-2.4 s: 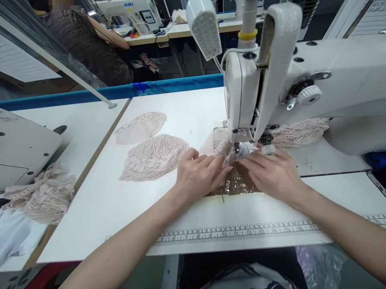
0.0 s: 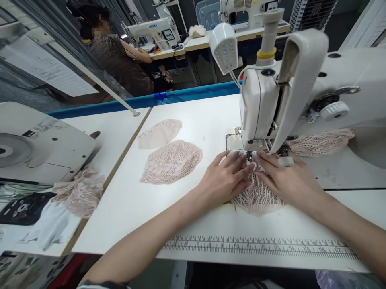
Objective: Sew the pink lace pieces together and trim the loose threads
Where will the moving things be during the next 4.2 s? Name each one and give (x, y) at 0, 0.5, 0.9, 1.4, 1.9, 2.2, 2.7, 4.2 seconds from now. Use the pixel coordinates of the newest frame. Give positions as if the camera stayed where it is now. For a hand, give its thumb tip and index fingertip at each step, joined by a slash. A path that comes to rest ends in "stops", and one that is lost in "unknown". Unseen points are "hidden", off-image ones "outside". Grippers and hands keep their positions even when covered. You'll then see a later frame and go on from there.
pink lace piece: (256, 191) (252, 189) (256, 189) (247, 191) (240, 179) (236, 159) (240, 153) (234, 149)
left hand: (249, 181)/(253, 166) (243, 183)/(251, 168) (247, 186)/(252, 168) (233, 175)/(237, 169) (231, 161)/(230, 145) (232, 163)/(233, 153) (235, 164)/(238, 159) (247, 177)/(248, 165)
right hand: (259, 170)/(258, 160) (259, 172)/(261, 165) (259, 170)/(259, 155) (247, 187)/(236, 182) (263, 183)/(250, 179) (280, 168)/(260, 162) stops

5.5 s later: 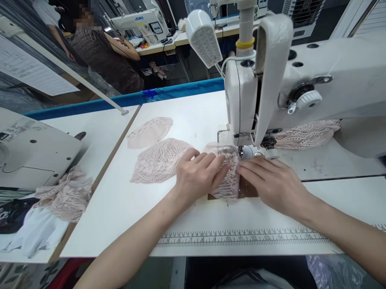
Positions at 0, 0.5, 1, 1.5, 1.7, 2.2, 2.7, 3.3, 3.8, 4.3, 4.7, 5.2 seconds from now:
pink lace piece: (225, 170) (240, 182) (245, 183) (245, 184) (245, 183) (245, 182) (247, 179) (244, 178) (245, 172) stops
left hand: (227, 165)/(225, 161) (233, 169)/(240, 161) (238, 177)/(243, 164) (237, 179)/(242, 165) (238, 179)/(242, 165) (238, 177)/(242, 163) (243, 189)/(244, 173) (244, 189)/(237, 180) (236, 178)/(241, 168) stops
right hand: (255, 172)/(239, 170) (260, 173)/(244, 168) (253, 170)/(250, 166) (253, 170)/(246, 157) (253, 170)/(247, 159) (252, 169)/(246, 155) (255, 167)/(246, 160) (261, 178)/(245, 175) (263, 173)/(248, 174) (260, 172)/(249, 177) stops

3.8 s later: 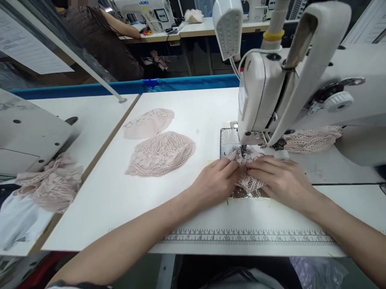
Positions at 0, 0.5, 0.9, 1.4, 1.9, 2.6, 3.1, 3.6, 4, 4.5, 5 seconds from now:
pink lace piece: (247, 171) (249, 172) (248, 172) (248, 170) (248, 166) (246, 164) (244, 159) (243, 155) (243, 151) (242, 151) (239, 144)
left hand: (237, 177)/(243, 167) (237, 174)/(245, 167) (237, 179)/(243, 167) (238, 177)/(243, 167) (237, 173)/(245, 162) (235, 171)/(243, 161) (237, 173)/(245, 164) (244, 183)/(246, 172) (243, 178)/(244, 163) (243, 179)/(243, 165) (242, 174)/(241, 158)
right hand: (265, 174)/(250, 173) (262, 172)/(251, 177) (262, 172)/(249, 176) (262, 172)/(249, 176) (263, 167)/(249, 169) (258, 168)/(247, 169) (259, 167)/(247, 167) (257, 169)/(247, 168) (259, 167)/(247, 163) (261, 167)/(248, 166) (262, 163)/(249, 158)

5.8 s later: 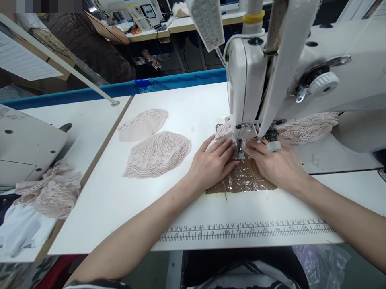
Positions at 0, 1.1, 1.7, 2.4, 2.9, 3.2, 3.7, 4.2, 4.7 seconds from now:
pink lace piece: (232, 134) (236, 190) (230, 190) (230, 196) (228, 195) (229, 191) (221, 188) (218, 194) (219, 195)
left hand: (238, 162)/(237, 146) (234, 163)/(229, 169) (230, 178)/(242, 173) (241, 173)/(244, 178) (241, 174)/(240, 175) (235, 177)/(225, 173) (223, 171)/(229, 164) (234, 171)/(231, 172) (240, 174)/(229, 185)
right hand: (260, 154)/(245, 148) (242, 174)/(249, 177) (243, 177)/(246, 173) (240, 169)/(235, 168) (242, 172)/(239, 170) (243, 172)/(248, 170) (240, 176)/(241, 173) (236, 175)/(239, 174) (239, 172)/(240, 172)

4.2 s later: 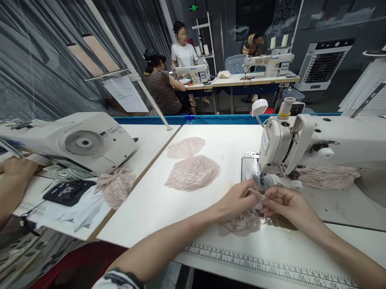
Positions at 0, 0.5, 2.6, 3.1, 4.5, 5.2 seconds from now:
left hand: (261, 197)/(257, 198) (266, 201)/(255, 209) (263, 196)/(261, 200) (262, 197)/(260, 200) (263, 196)/(260, 195) (261, 194)/(258, 195)
right hand: (263, 201)/(264, 202) (266, 199)/(265, 201) (322, 164)/(342, 176) (312, 170)/(322, 169) (268, 192)/(264, 195) (267, 193)/(265, 195)

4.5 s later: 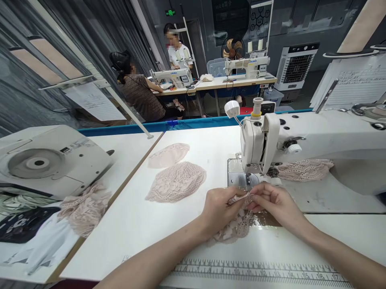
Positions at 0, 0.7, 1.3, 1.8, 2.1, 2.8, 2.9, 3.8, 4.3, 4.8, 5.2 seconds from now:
pink lace piece: (235, 222) (236, 220) (238, 222) (236, 224) (232, 226) (237, 222) (240, 222) (239, 221) (242, 230) (240, 238) (243, 231)
left hand: (248, 198)/(245, 198) (246, 197)/(244, 198) (245, 196)/(243, 197) (246, 198)/(245, 199) (247, 201)/(244, 201) (248, 203)/(245, 201) (246, 202)/(246, 201) (248, 203)/(249, 200) (251, 212)/(259, 207) (248, 205)/(246, 193) (249, 211)/(255, 204)
right hand: (251, 194)/(249, 197) (250, 195)/(250, 196) (252, 197)/(251, 193) (251, 200)/(246, 200) (251, 203)/(247, 204) (255, 200)/(251, 204) (256, 200)/(252, 201) (257, 205)/(254, 203) (259, 226)/(260, 227) (255, 198)/(253, 201) (253, 191)/(254, 196)

